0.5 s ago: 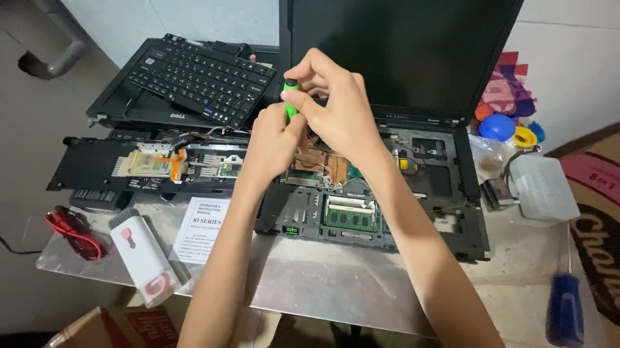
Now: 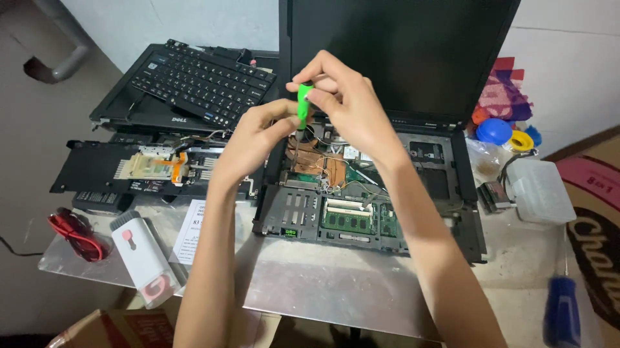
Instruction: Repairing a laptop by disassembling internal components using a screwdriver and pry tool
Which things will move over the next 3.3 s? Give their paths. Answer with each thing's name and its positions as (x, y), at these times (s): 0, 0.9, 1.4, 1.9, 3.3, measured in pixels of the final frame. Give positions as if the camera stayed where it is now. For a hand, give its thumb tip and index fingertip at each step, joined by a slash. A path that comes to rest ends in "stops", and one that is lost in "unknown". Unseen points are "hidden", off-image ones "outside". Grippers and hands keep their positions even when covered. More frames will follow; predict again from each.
green-handled screwdriver: (303, 106) (299, 111) (290, 107) (292, 100) (278, 110)
left hand: (296, 125)/(309, 120) (303, 137)/(303, 131) (305, 142)/(294, 127) (296, 126)/(305, 109) (289, 123)/(290, 107)
right hand: (305, 92)/(298, 82) (301, 107)/(298, 92) (280, 115)/(277, 98) (284, 110)/(279, 80) (276, 109)/(267, 91)

